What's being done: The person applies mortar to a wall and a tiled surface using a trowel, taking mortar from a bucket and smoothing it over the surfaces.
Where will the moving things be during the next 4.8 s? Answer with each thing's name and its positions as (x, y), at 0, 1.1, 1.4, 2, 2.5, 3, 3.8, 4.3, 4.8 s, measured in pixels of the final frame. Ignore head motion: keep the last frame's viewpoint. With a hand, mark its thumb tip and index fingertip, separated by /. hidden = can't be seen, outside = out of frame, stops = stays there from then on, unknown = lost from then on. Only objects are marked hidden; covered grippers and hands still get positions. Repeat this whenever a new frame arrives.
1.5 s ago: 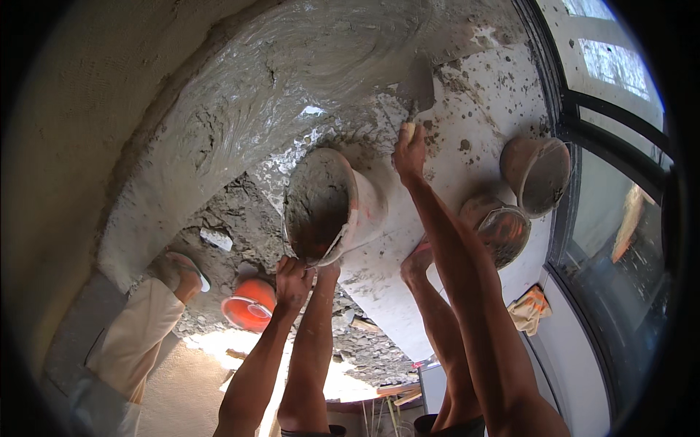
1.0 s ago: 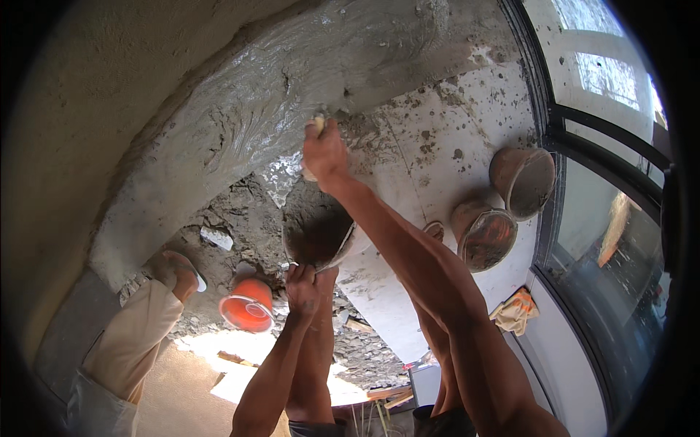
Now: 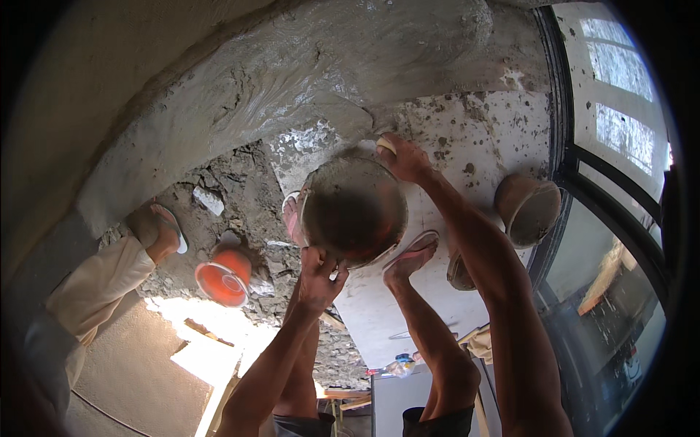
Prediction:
mortar-coated orange bucket: (352, 212) (360, 205) (364, 202) (354, 212) (344, 214) (354, 209) (350, 217) (335, 218) (330, 214)
wooden-handled trowel: (383, 149) (397, 194) (385, 172) (382, 201) (371, 218) (346, 240) (393, 207) (421, 227) (412, 224)
left hand: (341, 265)/(339, 257) (323, 222)/(306, 201) (314, 198)/(315, 183) (311, 203)/(318, 195) (294, 201)/(305, 193) (305, 209)/(313, 203) (299, 204)/(310, 199) (277, 203)/(285, 196) (276, 189)/(286, 184)
right hand: (382, 150)/(387, 136) (434, 219)/(436, 201) (430, 190)/(421, 176) (417, 220)/(407, 202) (395, 247)/(394, 229) (366, 294)/(371, 272) (426, 250)/(420, 228) (422, 275)/(420, 262) (434, 240)/(431, 250)

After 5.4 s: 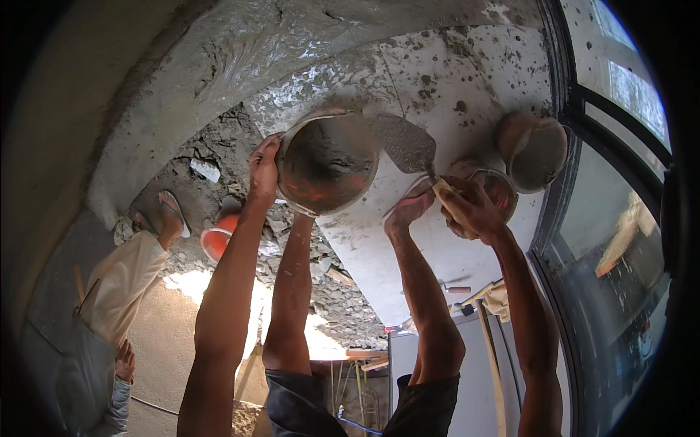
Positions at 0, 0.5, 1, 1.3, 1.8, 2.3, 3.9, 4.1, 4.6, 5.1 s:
mortar-coated orange bucket: (327, 163) (341, 156) (340, 159) (342, 159) (328, 159) (242, 130) (325, 203) (322, 203) (329, 211) (328, 215)
wooden-handled trowel: (415, 152) (354, 164) (363, 156) (361, 162) (321, 175) (308, 63) (333, 187) (332, 201) (345, 208) (338, 196)
left hand: (274, 140)/(282, 134) (307, 113)/(315, 112) (315, 118)/(318, 114) (310, 119)/(318, 115) (293, 121)/(301, 118) (189, 165)/(196, 159) (281, 176)/(288, 171) (279, 179)/(287, 173) (291, 190)/(299, 185) (286, 199)/(294, 193)
right hand: (440, 193)/(432, 190) (373, 186)/(372, 172) (386, 185)/(384, 172) (383, 180)/(381, 172) (344, 199)/(341, 195) (324, 95)/(323, 68) (378, 203)/(359, 186) (372, 213)/(345, 203) (387, 217)/(363, 200) (384, 210)/(362, 194)

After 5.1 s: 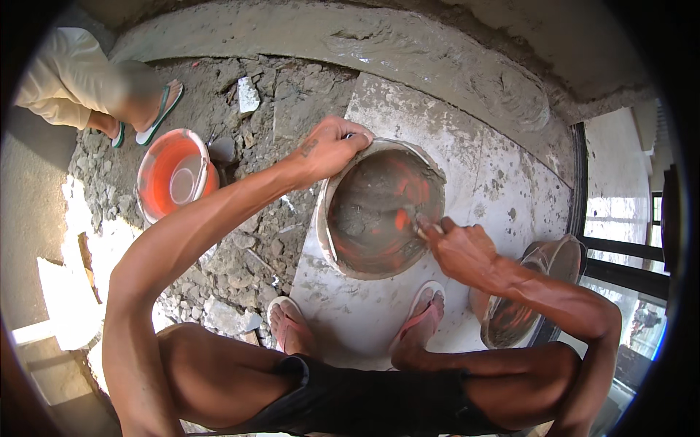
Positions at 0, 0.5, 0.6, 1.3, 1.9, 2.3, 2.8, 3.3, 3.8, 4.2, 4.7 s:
mortar-coated orange bucket: (382, 210) (380, 210) (381, 209) (388, 209) (383, 212) (387, 215) (387, 217) (393, 222) (393, 236) (369, 221) (345, 212)
wooden-handled trowel: (395, 208) (398, 198) (397, 204) (408, 219) (416, 200) (417, 200) (409, 218) (423, 210) (403, 246) (368, 247) (436, 22)
left hand: (367, 140)/(370, 151) (365, 140)/(369, 149) (366, 140)/(369, 150) (369, 139)/(370, 151) (367, 143)/(366, 153) (373, 150)/(366, 161) (376, 150)/(368, 161) (395, 162)/(386, 171) (382, 182)/(379, 188) (327, 161)/(336, 169) (276, 165)/(284, 173)
right hand: (446, 249)/(426, 220) (442, 248)/(429, 222) (442, 250)/(430, 224) (454, 253)/(442, 227) (449, 251)/(440, 219) (450, 250)/(445, 231) (462, 255)/(452, 235) (454, 248)/(445, 230) (430, 265)/(423, 262) (408, 267)/(392, 270) (441, 70)/(445, 54)

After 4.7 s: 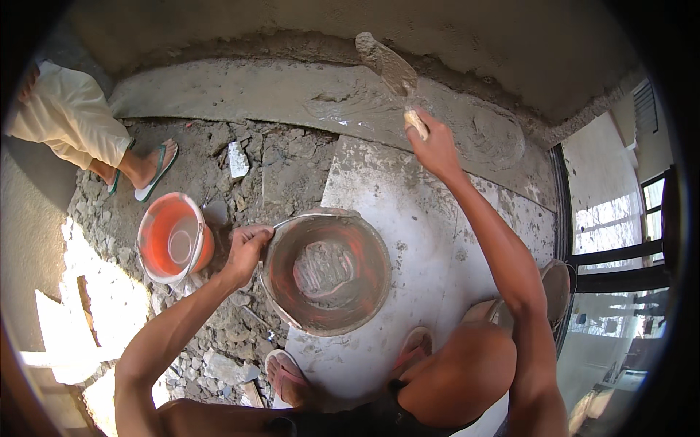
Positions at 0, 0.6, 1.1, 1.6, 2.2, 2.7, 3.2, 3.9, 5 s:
mortar-coated orange bucket: (326, 272) (332, 271) (348, 285) (351, 282) (354, 283) (349, 282) (357, 282) (363, 291) (334, 270)
wooden-handled trowel: (397, 82) (401, 250) (362, 293) (364, 300) (372, 284) (381, 276) (379, 284) (383, 296) (361, 286)
left hand: (261, 232)/(268, 239) (281, 222)/(290, 231) (311, 231)/(318, 235) (313, 229)/(319, 235) (320, 231)/(324, 237) (314, 231)/(316, 239) (326, 234)/(326, 242) (341, 241)/(336, 247) (277, 230)/(285, 242)
right hand: (404, 129)/(408, 111) (442, 293)/(435, 265) (404, 315)/(394, 291) (413, 314)/(394, 291) (415, 308)/(401, 282) (420, 311)/(407, 286) (426, 310)/(410, 285) (429, 316)/(424, 310) (404, 305)/(389, 303)

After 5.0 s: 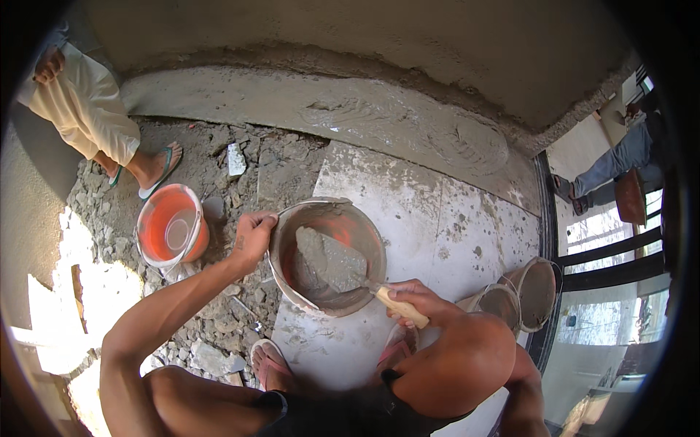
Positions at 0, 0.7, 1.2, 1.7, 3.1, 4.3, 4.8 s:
mortar-coated orange bucket: (327, 258) (318, 269) (330, 268) (340, 280) (334, 279) (342, 296) (338, 288)
wooden-handled trowel: (352, 273) (366, 93) (340, 249) (349, 272) (359, 270) (364, 301) (335, 313)
left hand: (278, 218)/(284, 229) (260, 239)/(269, 249) (284, 221)/(292, 230) (302, 230)/(307, 235) (307, 227)/(307, 233) (325, 258)/(327, 261) (312, 245)/(313, 244)
right hand: (392, 292)/(379, 292) (381, 132)/(383, 114) (388, 284)/(373, 266) (406, 292)/(383, 278) (406, 305)/(388, 286) (396, 322)/(389, 311) (361, 330)/(353, 335)

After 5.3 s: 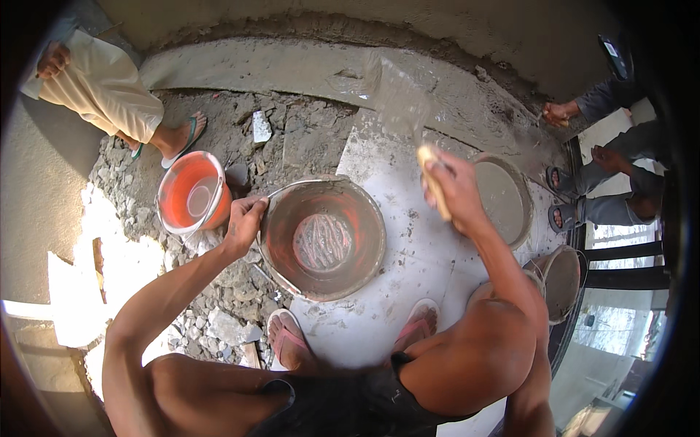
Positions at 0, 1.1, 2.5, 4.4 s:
mortar-coated orange bucket: (323, 238) (358, 237) (343, 266) (371, 212)
wooden-handled trowel: (410, 122) (381, 260) (367, 286) (430, 141)
left hand: (269, 197)/(273, 212) (321, 185)/(319, 195) (311, 213)/(313, 216) (335, 180)/(338, 182)
right hand: (432, 164)/(427, 152) (428, 284)/(415, 262) (406, 310)/(398, 307) (460, 195)/(462, 175)

